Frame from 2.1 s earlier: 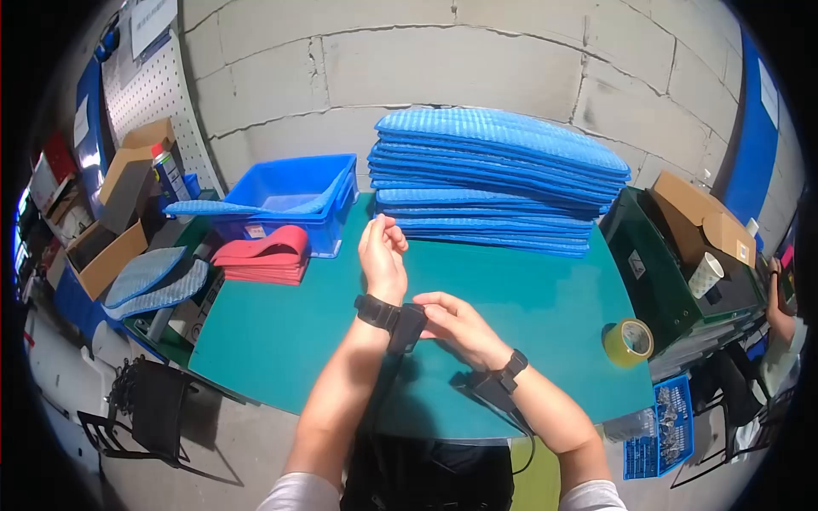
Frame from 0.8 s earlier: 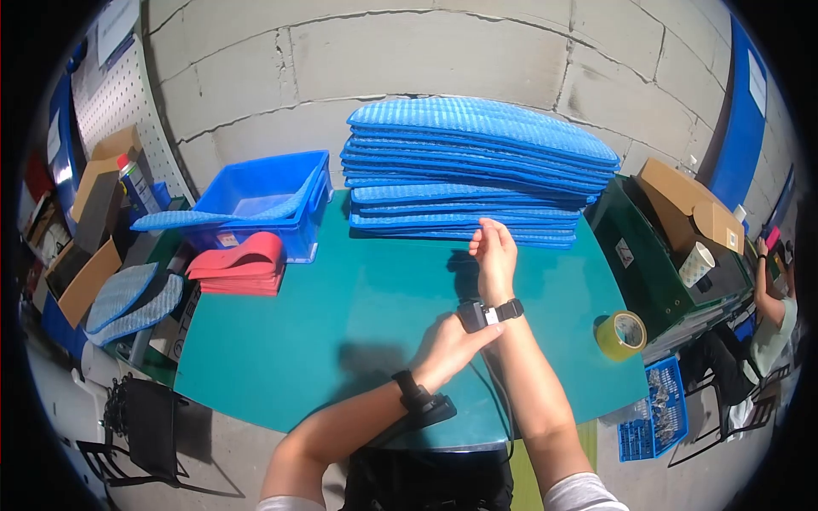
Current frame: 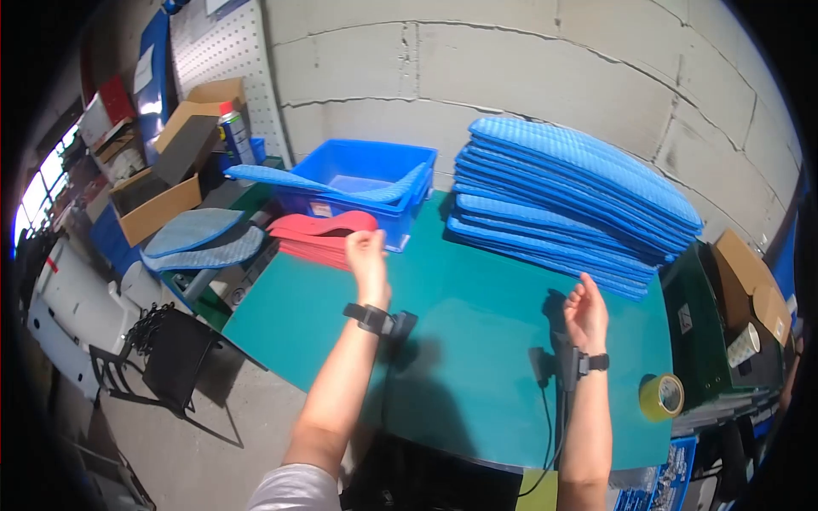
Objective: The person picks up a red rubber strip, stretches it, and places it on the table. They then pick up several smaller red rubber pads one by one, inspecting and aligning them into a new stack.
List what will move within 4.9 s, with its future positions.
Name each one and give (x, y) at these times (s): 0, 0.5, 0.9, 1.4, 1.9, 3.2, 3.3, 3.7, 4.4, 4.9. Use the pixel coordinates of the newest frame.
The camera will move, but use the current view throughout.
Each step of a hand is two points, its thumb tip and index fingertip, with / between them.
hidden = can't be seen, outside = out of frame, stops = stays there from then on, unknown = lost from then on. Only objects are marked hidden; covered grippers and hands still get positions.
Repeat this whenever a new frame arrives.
long red rubber strip: (327, 225) (354, 218) (528, 257) (555, 316) (544, 310) (486, 293) (489, 294) (488, 296) (489, 296) (489, 288)
yellowish tape roll: (661, 397) (661, 397) (661, 397) (661, 397) (661, 397) (662, 392) (663, 395) (669, 352) (663, 298) (663, 298)
left hand: (377, 231)/(372, 232) (363, 218)/(359, 215) (508, 310)/(526, 290) (477, 333)/(484, 307) (478, 287)/(478, 282) (463, 272)/(466, 270) stops
right hand: (588, 277)/(582, 274) (578, 275)/(571, 273) (519, 300)/(532, 277) (590, 307)/(577, 297) (589, 307)/(583, 290) (662, 391)/(672, 382) (661, 406)/(671, 396) (669, 368)/(673, 356) (686, 325)/(692, 307) (786, 227)/(770, 206)

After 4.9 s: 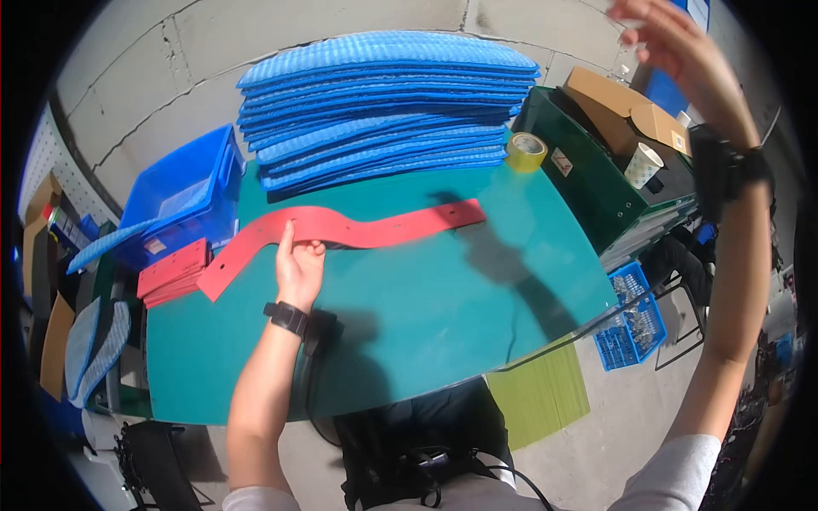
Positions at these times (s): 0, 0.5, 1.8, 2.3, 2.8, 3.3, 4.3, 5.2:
long red rubber strip: (330, 226) (318, 226) (305, 214) (316, 221) (316, 202) (302, 199) (332, 202) (342, 197)
left hand: (288, 222)/(298, 219) (294, 222)/(302, 218) (272, 229)/(258, 191) (266, 239)/(253, 195) (254, 216)/(260, 218) (247, 217)/(255, 212) (260, 219)/(267, 200) (228, 223)/(228, 198)
right hand: (646, 17)/(614, 6) outside (446, 213)/(445, 199) (475, 173)/(454, 164) (476, 154)/(468, 156) (482, 162)/(476, 159) (493, 163)/(494, 145) (514, 163)/(519, 151)

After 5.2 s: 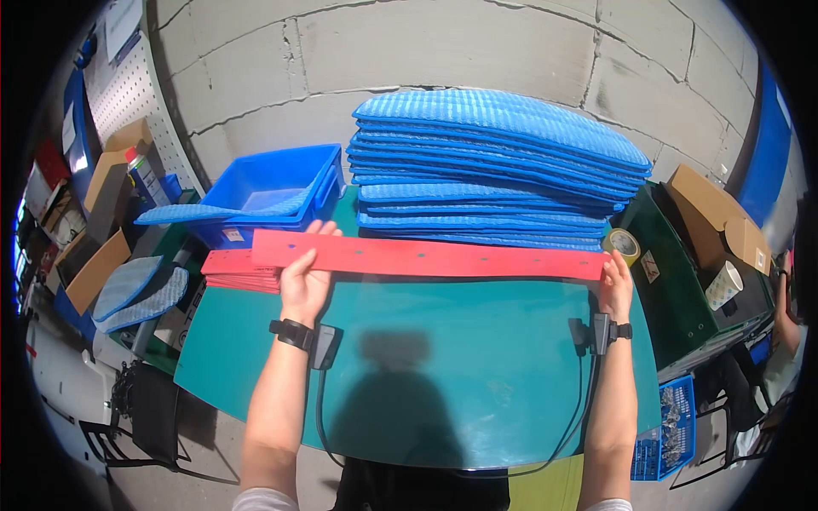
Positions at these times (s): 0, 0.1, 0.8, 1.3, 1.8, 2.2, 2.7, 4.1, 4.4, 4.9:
long red rubber strip: (435, 259) (439, 265) (449, 265) (445, 261) (448, 259) (465, 265) (448, 291) (451, 290) (464, 289) (457, 290)
left hand: (314, 249)/(320, 223) (304, 247)/(305, 222) (301, 247)/(312, 240) (290, 248)/(303, 241) (293, 247)/(303, 240) (313, 252)/(319, 248) (315, 274)/(311, 260) (309, 294)/(316, 269) (307, 288)/(315, 273) (304, 276)/(313, 274)
right hand: (607, 263)/(614, 250) (611, 266)/(617, 253) (615, 269)/(621, 257) (619, 266)/(625, 254) (628, 265)/(634, 254) (635, 271)/(641, 263) (607, 284)/(606, 278) (605, 302)/(604, 286) (607, 296)/(605, 286) (613, 280)/(610, 284)

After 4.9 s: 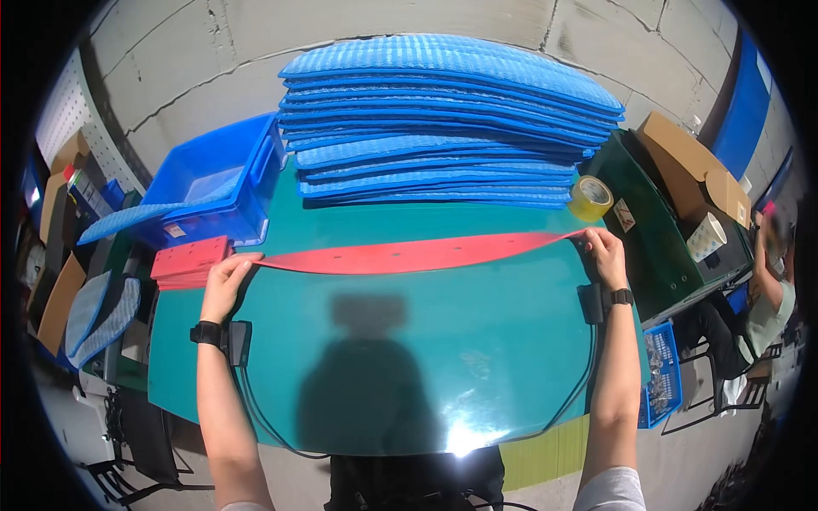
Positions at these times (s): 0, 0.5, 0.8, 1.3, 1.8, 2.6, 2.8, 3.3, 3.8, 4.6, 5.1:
left hand: (248, 263)/(258, 259) (253, 271)/(257, 263) (252, 277)/(259, 266) (255, 287)/(262, 266) (252, 264)/(257, 262) (238, 253)/(246, 259) (241, 254)/(247, 259) (246, 258)/(252, 263) stops
right hand: (588, 231)/(584, 236) (583, 252)/(580, 239) (583, 259)/(577, 239) (584, 250)/(580, 237) (583, 243)/(582, 236) (590, 235)/(585, 236) (592, 233)/(587, 233) (587, 238)/(583, 237) (590, 236)/(584, 235) (594, 239)/(589, 234) (580, 248)/(584, 239)

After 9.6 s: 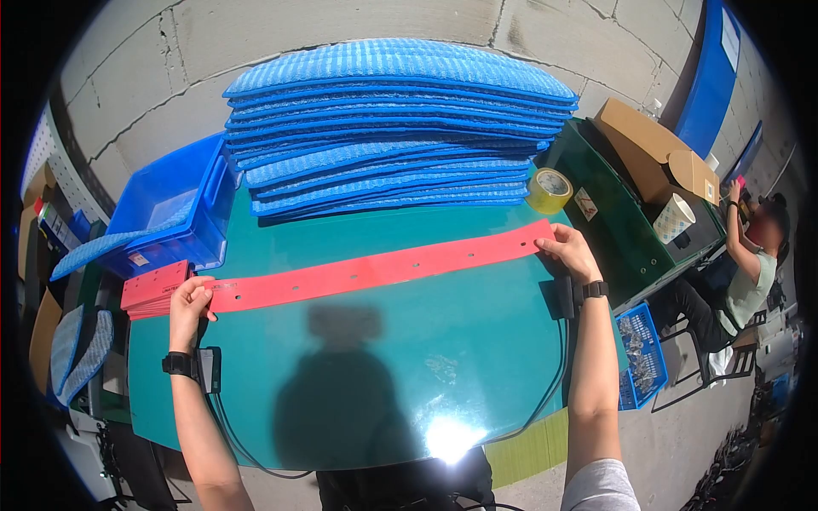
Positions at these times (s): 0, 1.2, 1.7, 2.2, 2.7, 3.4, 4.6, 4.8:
long red rubber strip: (381, 270) (382, 269) (383, 269) (387, 268) (387, 267) (381, 274) (321, 290) (298, 301)
left hand: (209, 290)/(213, 281) (209, 289)/(213, 281) (209, 288)/(212, 283) (210, 289)/(211, 285) (214, 296)/(218, 288) (231, 315)/(231, 312) (222, 296)/(238, 304) (216, 288)/(237, 304)
right hand: (537, 242)/(540, 239) (536, 243)/(535, 228) (546, 228)/(543, 216) (551, 218)/(548, 208) (565, 208)/(561, 197) (530, 224)/(530, 221) (330, 277)/(327, 265) (298, 277)/(295, 263)

